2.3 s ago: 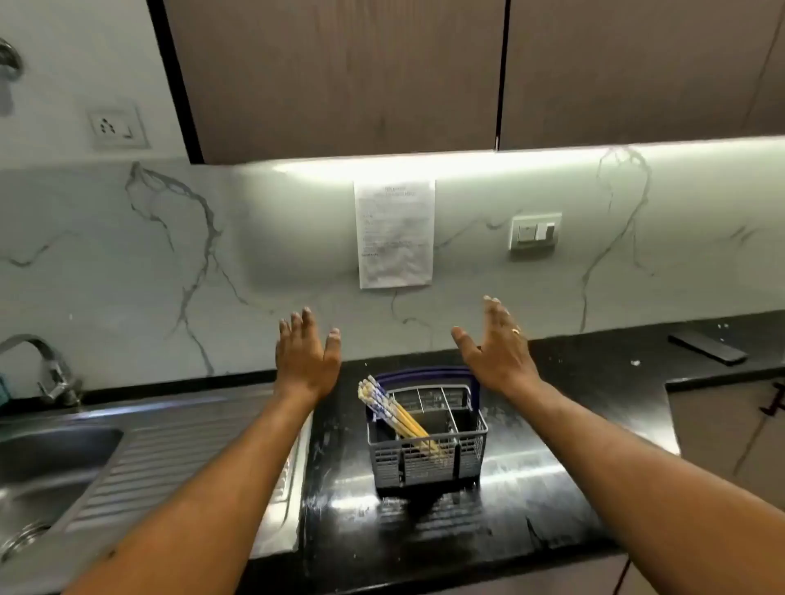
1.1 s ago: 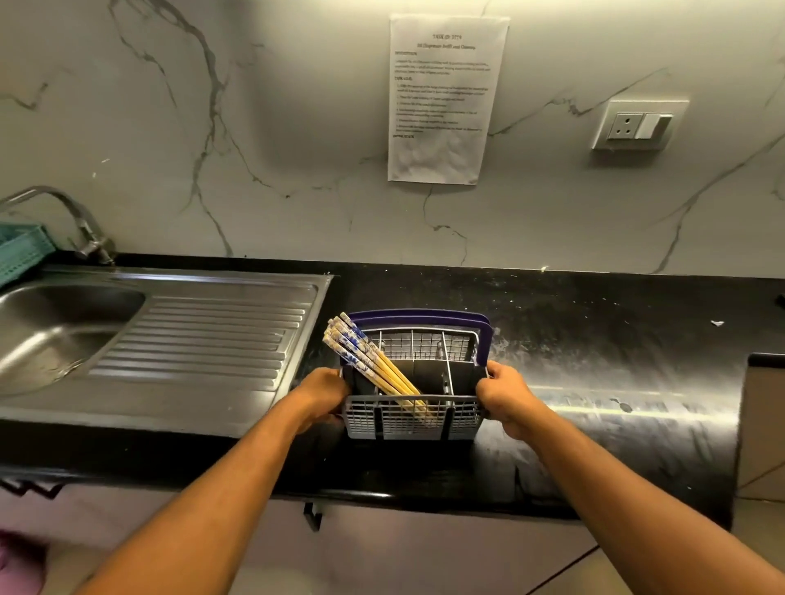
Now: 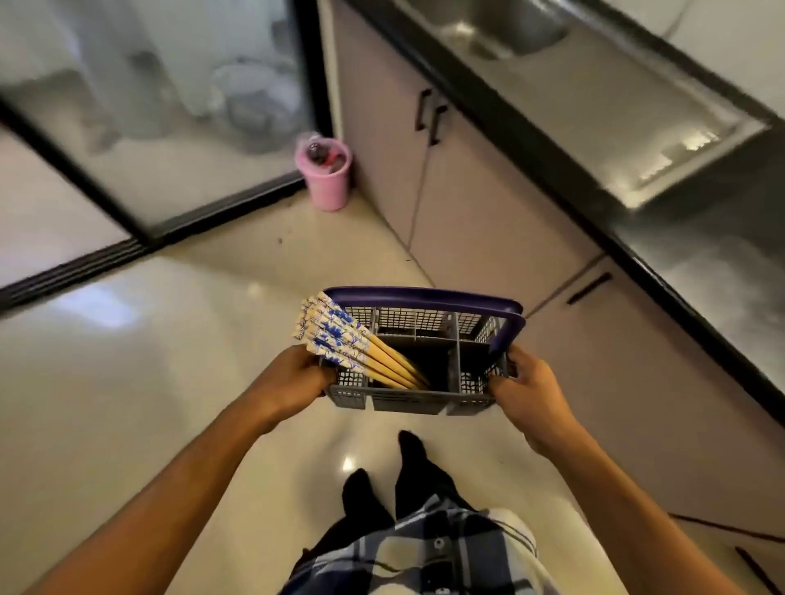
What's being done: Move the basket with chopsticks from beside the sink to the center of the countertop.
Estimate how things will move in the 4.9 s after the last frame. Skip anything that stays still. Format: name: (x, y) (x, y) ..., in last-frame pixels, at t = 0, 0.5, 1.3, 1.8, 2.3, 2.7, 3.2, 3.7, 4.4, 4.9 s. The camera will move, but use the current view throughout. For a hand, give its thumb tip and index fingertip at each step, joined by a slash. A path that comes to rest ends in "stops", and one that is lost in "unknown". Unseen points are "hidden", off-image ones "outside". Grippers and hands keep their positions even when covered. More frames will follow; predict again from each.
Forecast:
grey cutlery basket with purple handle: (420, 358) (214, 421) outside outside hidden hidden hidden hidden hidden hidden
bundle of blue-patterned wooden chopsticks: (357, 346) (152, 462) outside hidden hidden hidden hidden hidden hidden hidden
left hand: (327, 374)/(347, 358) (142, 520)/(156, 485) outside unknown
right hand: (477, 378)/(470, 341) (289, 382)/(262, 358) outside outside unknown

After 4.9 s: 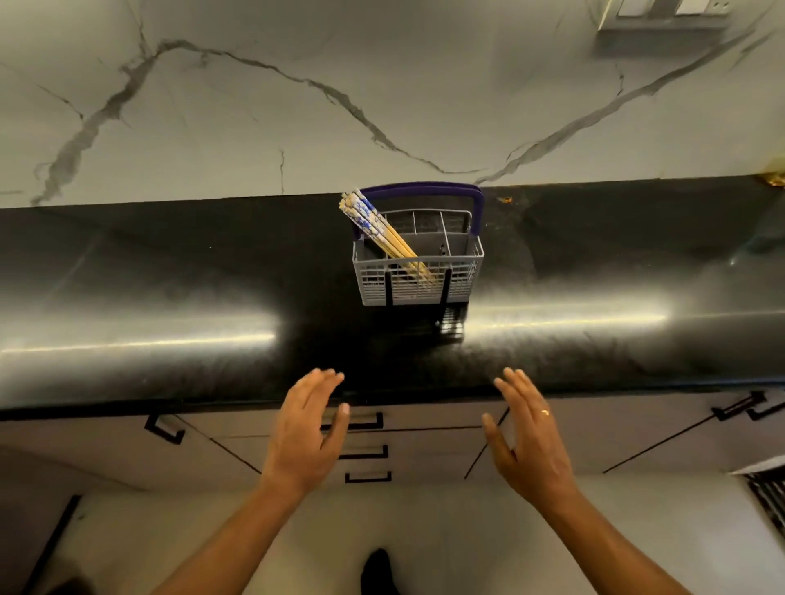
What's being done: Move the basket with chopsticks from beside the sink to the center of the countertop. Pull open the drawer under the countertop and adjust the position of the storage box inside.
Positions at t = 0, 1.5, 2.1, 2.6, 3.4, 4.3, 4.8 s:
kitchen drawer with black handle: (347, 422) (345, 442) (341, 499) (341, 567) outside stops
white slotted plastic tray: hidden hidden (395, 436) (397, 484) (399, 510) (412, 517) (405, 501)
white slotted plastic tray: hidden hidden (460, 436) (468, 486) (474, 514) (474, 514) (467, 495)
left hand: (346, 405)/(341, 374) (341, 463)/(360, 443) (348, 536)/(364, 508) outside/(343, 577) (350, 535)/(345, 512) (381, 571)/(378, 517) (369, 448)/(355, 412)
right hand: (488, 414)/(497, 380) (500, 451)/(506, 414) (510, 512)/(505, 481) (534, 578)/(528, 551) (511, 546)/(521, 542) (514, 556)/(512, 547) (497, 448)/(499, 460)

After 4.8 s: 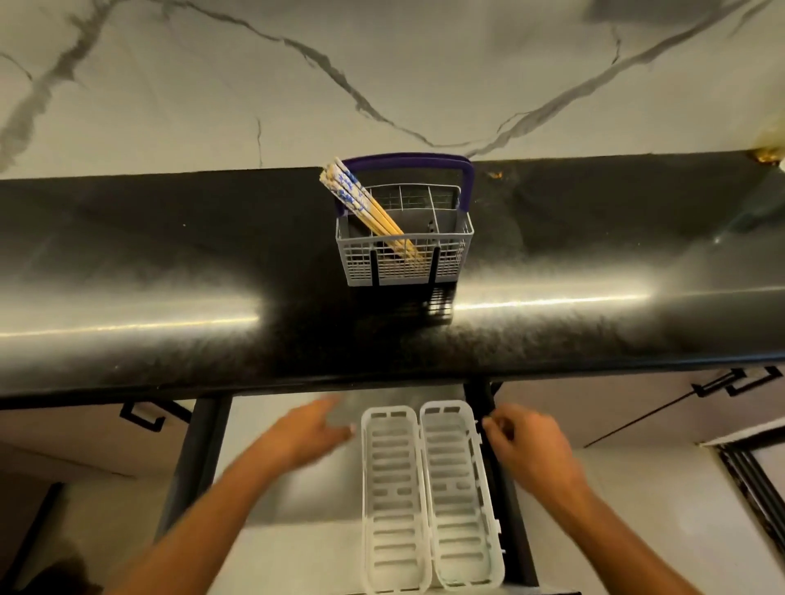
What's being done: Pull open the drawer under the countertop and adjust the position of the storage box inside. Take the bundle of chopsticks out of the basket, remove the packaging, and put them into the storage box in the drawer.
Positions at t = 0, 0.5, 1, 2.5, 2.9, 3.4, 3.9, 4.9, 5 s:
pair of blue-patterned wooden chopsticks: hidden hidden hidden outside outside (443, 410) (445, 482) (434, 490) (433, 490)
left hand: (354, 430)/(340, 393) (345, 215)/(350, 217) (343, 190)/(347, 195) outside outside (440, 333)/(446, 305) (406, 415)/(403, 398) (375, 418)/(378, 409) (374, 419)/(377, 410)
right hand: (484, 426)/(486, 437) (396, 232)/(393, 229) (366, 210)/(370, 213) outside (404, 43)/(396, 49) (446, 392)/(437, 390) (440, 470)/(436, 475) (440, 478)/(436, 479) (439, 479)/(436, 480)

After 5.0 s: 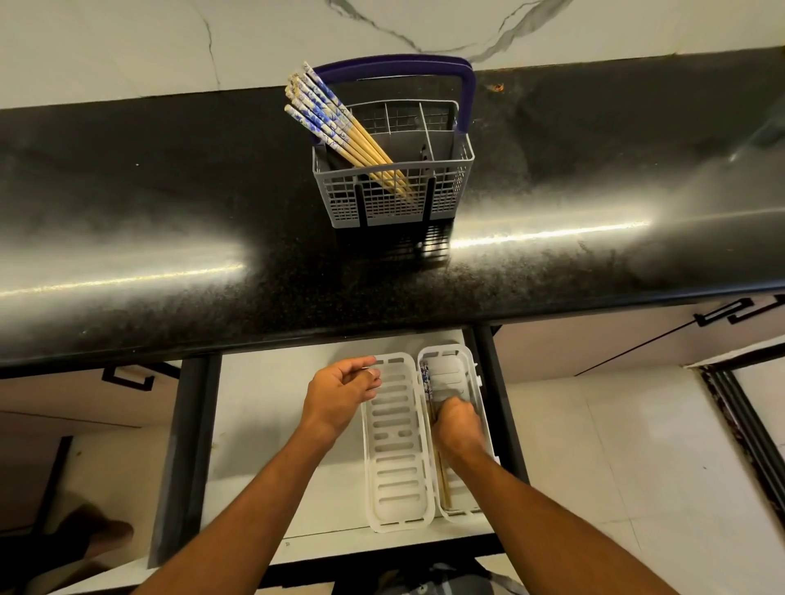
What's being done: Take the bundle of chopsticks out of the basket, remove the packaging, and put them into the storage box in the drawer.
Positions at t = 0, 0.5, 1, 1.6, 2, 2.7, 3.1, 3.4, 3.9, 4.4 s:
pair of blue-patterned wooden chopsticks: hidden hidden hidden hidden (313, 90) outside outside outside (453, 140) (450, 421)
left hand: (371, 371)/(374, 361) (360, 358)/(365, 352) (303, 147)/(312, 149) (307, 113)/(312, 115) (302, 81)/(295, 69) outside outside outside (413, 10)/outside (424, 362)/(415, 334)
right hand: (440, 422)/(437, 422) (454, 357)/(454, 374) (364, 167)/(362, 167) (331, 128)/(339, 134) (320, 103)/(319, 112) outside outside outside (433, 188)/(429, 192) (440, 421)/(439, 426)

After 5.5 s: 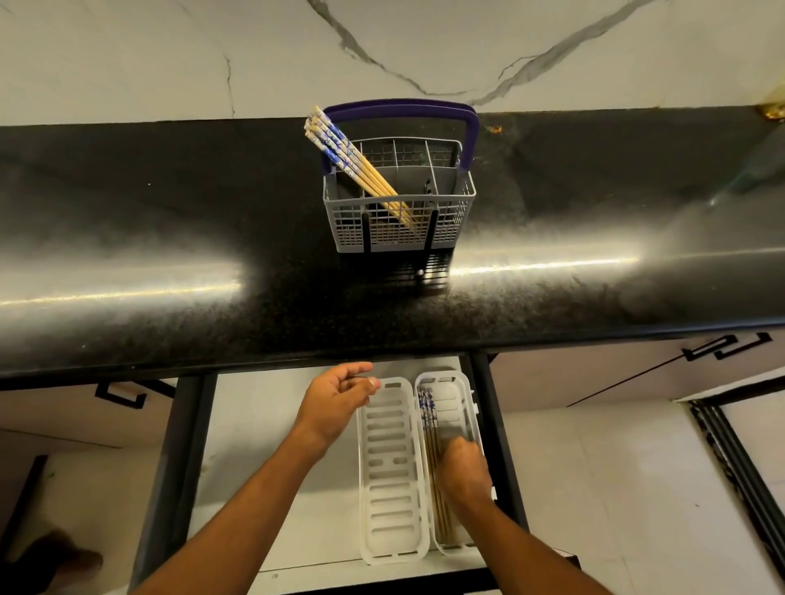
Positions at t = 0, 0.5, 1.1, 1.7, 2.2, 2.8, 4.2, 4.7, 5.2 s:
pair of blue-patterned wooden chopsticks: hidden hidden hidden hidden hidden hidden outside (482, 9) (471, 330)
left hand: (373, 380)/(371, 365) (370, 380)/(370, 366) (373, 378)/(370, 360) (353, 264)/(347, 248) (309, 141)/(310, 136) (315, 138)/(310, 133) outside outside (461, 244)/(464, 210)
right hand: (445, 460)/(442, 462) (440, 454)/(439, 457) (447, 459)/(444, 462) (389, 283)/(386, 277) (339, 161)/(350, 158) (340, 159)/(348, 165) outside (435, 106)/(423, 116) (455, 321)/(447, 319)

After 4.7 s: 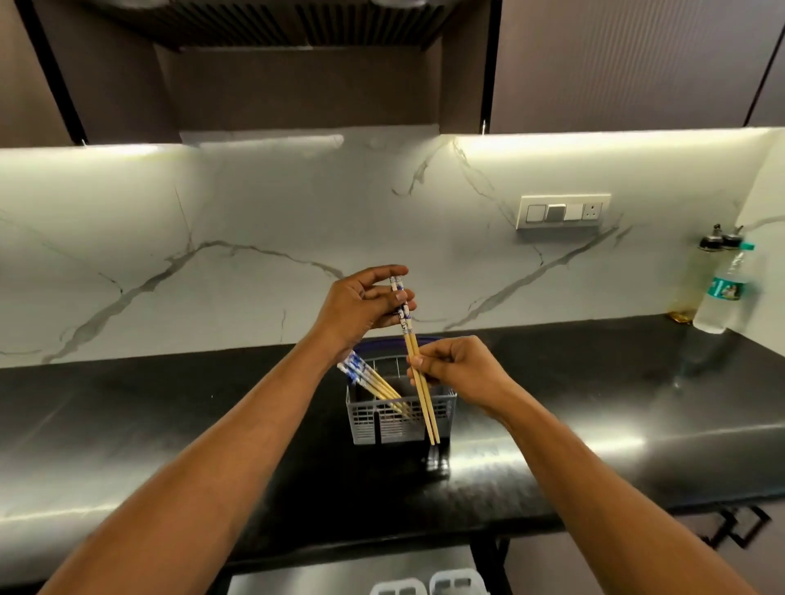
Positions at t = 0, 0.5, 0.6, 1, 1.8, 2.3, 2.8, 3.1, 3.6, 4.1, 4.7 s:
pair of blue-patterned wooden chopsticks: (416, 361) (449, 495) (456, 537) outside outside outside outside outside outside outside hidden
left hand: (404, 297)/(407, 271) (444, 436)/(443, 412) (449, 471)/(448, 446) (436, 525)/(428, 502) (377, 523)/(377, 507) (376, 525)/(377, 511) (374, 527)/(374, 513) (371, 527)/(372, 512) (372, 520)/(373, 506) (356, 459)/(359, 449) (345, 375)/(347, 376)
right hand: (415, 360)/(409, 364) (450, 501)/(444, 501) (456, 539)/(450, 537) outside outside outside outside outside outside (437, 492)/(435, 502) (363, 389)/(368, 388)

